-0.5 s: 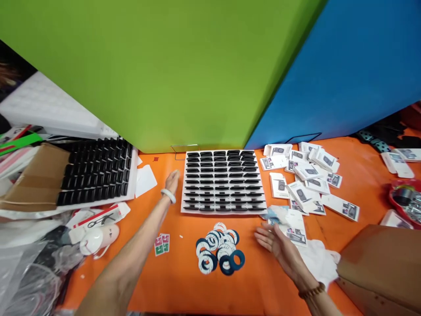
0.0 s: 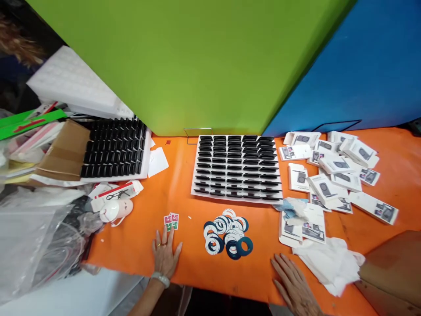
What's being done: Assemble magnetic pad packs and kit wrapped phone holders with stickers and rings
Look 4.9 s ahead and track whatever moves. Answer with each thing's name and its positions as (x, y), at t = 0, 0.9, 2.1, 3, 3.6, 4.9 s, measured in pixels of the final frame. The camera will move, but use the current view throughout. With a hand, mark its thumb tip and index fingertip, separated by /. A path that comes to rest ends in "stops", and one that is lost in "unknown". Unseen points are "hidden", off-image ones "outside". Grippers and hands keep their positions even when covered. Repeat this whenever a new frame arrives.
pile of teal and white rings: (228, 234) (228, 234) (228, 234) (228, 234) (229, 234) (239, 214)
left hand: (177, 242)/(172, 229) (180, 245)/(172, 231) (200, 256)/(191, 238) (186, 229)/(178, 213) (221, 252)/(224, 236) (214, 252)/(213, 237)
right hand: (275, 282)/(271, 260) (281, 284)/(274, 262) (276, 283)/(270, 262) (276, 281)/(271, 259) (236, 285)/(231, 264) (271, 271)/(265, 250)

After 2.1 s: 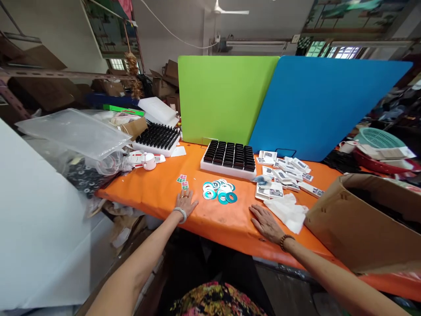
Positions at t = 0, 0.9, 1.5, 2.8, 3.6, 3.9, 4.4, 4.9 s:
pile of teal and white rings: (220, 191) (220, 191) (222, 188) (230, 182) stops
single teal ring: hidden hidden hidden (212, 193) (212, 187) (211, 177) stops
left hand: (197, 201)/(192, 191) (191, 183)/(187, 175) (214, 201)/(218, 192) (209, 198)/(209, 192) (213, 189)/(209, 184) (213, 178)/(209, 175) (221, 192)/(219, 183) (188, 199)/(183, 194)
right hand: (252, 218)/(249, 209) (252, 218)/(250, 208) (223, 211)/(220, 201) (249, 209)/(245, 198) (248, 208)/(246, 200) (248, 210)/(245, 200) (225, 192)/(223, 194) (209, 175)/(207, 176)

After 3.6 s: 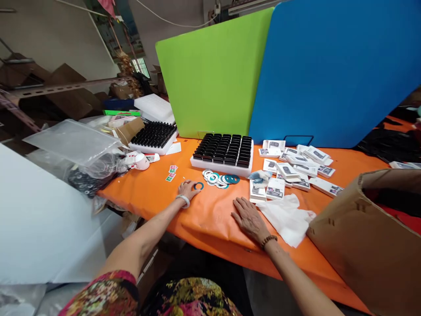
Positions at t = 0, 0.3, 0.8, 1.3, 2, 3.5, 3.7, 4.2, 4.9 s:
single teal ring: (199, 186) (199, 175) (198, 176) (198, 176) (198, 176) hidden hidden hidden hidden
single teal ring: hidden hidden hidden hidden (170, 181) (184, 182) (191, 181) (198, 175) (198, 175)
clear plastic bag of rings: hidden hidden (153, 166) (153, 166) (153, 166) hidden (152, 169) (148, 168) (163, 156)
left hand: (199, 189)/(197, 183) (201, 176)/(198, 173) (203, 193)/(202, 183) (167, 202)/(165, 196) (143, 204)/(141, 203) unknown
right hand: (233, 212)/(232, 201) (233, 213)/(232, 201) (208, 193)/(208, 194) (187, 176)/(188, 176) (171, 173)/(172, 174) (183, 178)/(180, 177) (189, 176)/(187, 175) (199, 177)/(198, 173) (156, 152)/(157, 152)

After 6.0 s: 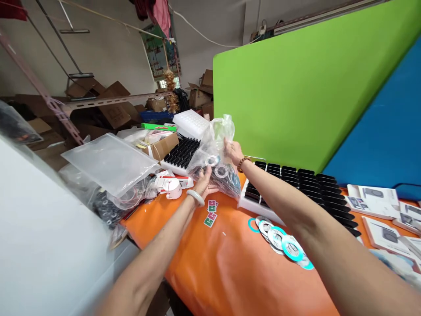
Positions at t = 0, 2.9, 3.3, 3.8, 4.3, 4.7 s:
clear plastic bag of rings: (216, 164) (235, 163) (236, 162) (234, 169) (238, 169) (234, 168)
left hand: (211, 167)/(207, 169) (227, 180)/(217, 177) (224, 179)/(217, 173) (216, 190)/(213, 182) (221, 219)/(223, 207) (227, 217)/(226, 207)

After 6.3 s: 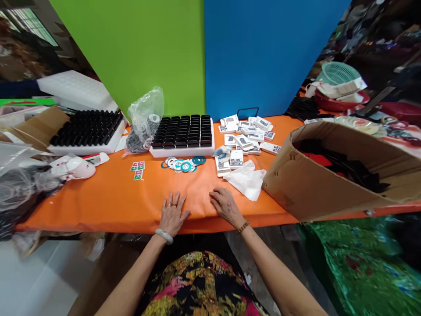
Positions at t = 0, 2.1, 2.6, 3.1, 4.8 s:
wrapped pack of pink and green stickers: hidden (100, 213) (100, 213) (102, 211) (187, 204)
left hand: (188, 212)/(184, 198) (191, 229)/(193, 202) (190, 228)/(192, 200) (69, 215)/(62, 215) (137, 211)/(145, 213)

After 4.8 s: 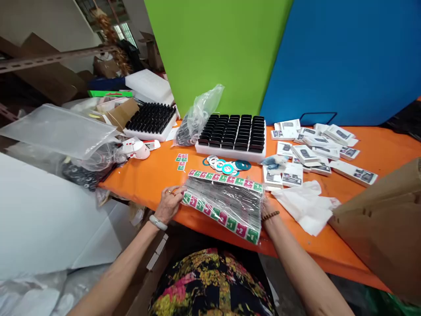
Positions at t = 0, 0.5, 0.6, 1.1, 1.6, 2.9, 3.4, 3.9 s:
wrapped pack of pink and green stickers: (222, 204) (219, 204) (218, 204) (218, 203) (215, 201) (210, 201) (210, 199) (217, 182)
left hand: (180, 197)/(185, 201) (179, 196)/(183, 192) (178, 198)/(180, 193) (180, 198)/(177, 194) (180, 198)/(178, 199) (180, 189)/(177, 183) (220, 224)/(227, 208) (213, 187)/(217, 175)

